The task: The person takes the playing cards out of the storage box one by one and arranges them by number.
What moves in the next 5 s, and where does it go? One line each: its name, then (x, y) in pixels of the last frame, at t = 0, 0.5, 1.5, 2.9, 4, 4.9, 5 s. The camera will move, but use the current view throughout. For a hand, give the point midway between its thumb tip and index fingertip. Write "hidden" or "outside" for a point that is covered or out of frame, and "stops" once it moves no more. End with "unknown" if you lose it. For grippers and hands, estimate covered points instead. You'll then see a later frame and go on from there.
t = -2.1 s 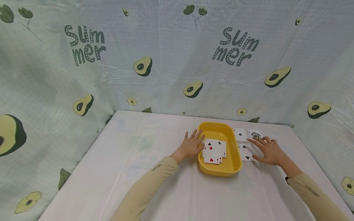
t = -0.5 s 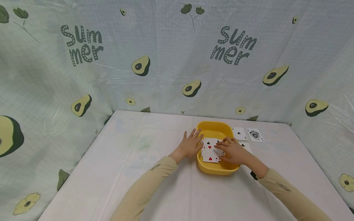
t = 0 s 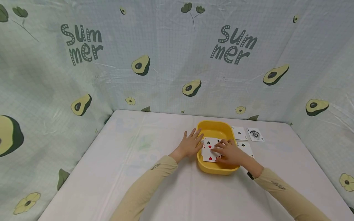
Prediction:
two of hearts playing card: (210, 153) (209, 152) (210, 153) (211, 153) (216, 150) (231, 145) (232, 145)
right hand: (211, 156) (208, 159) (209, 158) (209, 154) (213, 152) (230, 146) (232, 146)

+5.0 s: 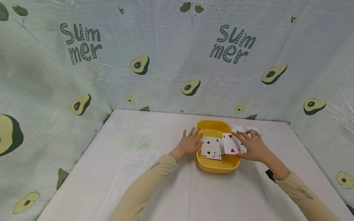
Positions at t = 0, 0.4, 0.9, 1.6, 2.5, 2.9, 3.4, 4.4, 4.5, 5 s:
two of hearts playing card: (231, 144) (240, 143) (251, 143) (260, 144) (263, 148) (262, 150) (261, 151) hidden hidden (262, 150)
right hand: (231, 145) (240, 145) (251, 144) (260, 146) (261, 150) (260, 152) (260, 151) (243, 143) (239, 144) (227, 145)

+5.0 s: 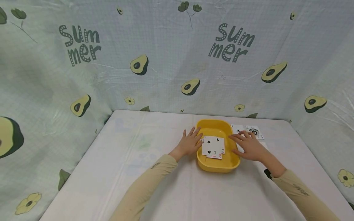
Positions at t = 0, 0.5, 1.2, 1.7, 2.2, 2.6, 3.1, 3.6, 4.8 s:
two of spades playing card: (209, 147) (209, 147) (209, 147) (209, 147) (209, 146) (210, 146) (213, 145) (218, 143) (248, 143)
right hand: (227, 144) (217, 146) (209, 149) (206, 150) (206, 148) (208, 147) (211, 146) (217, 144) (248, 145)

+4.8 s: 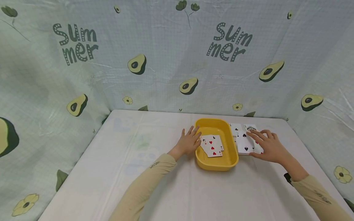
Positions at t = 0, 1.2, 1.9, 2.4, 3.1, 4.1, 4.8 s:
two of spades playing card: (246, 142) (270, 146) (279, 148) stops
right hand: (246, 144) (270, 147) (278, 148) (278, 147) (277, 147) (269, 140) (253, 139)

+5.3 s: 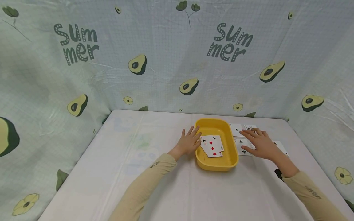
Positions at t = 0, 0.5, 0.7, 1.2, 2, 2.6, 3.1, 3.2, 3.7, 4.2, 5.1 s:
three of hearts playing card: (213, 149) (213, 149) (213, 149) (213, 149) (212, 148) (212, 149) (212, 149) (213, 148) (215, 147) (220, 145) (238, 153)
right hand: (239, 140) (224, 143) (219, 146) (211, 150) (208, 152) (209, 152) (211, 149) (211, 149) (213, 148) (219, 145) (238, 155)

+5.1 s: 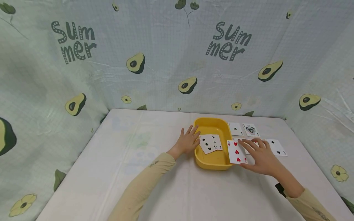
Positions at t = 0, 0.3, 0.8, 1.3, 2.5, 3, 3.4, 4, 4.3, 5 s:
three of hearts playing card: (237, 152) (242, 157) (248, 164) (249, 168) (249, 168) stops
right hand: (236, 153) (242, 158) (248, 166) (248, 169) (248, 170) (246, 160) (236, 153) (220, 147) (215, 146) (208, 147)

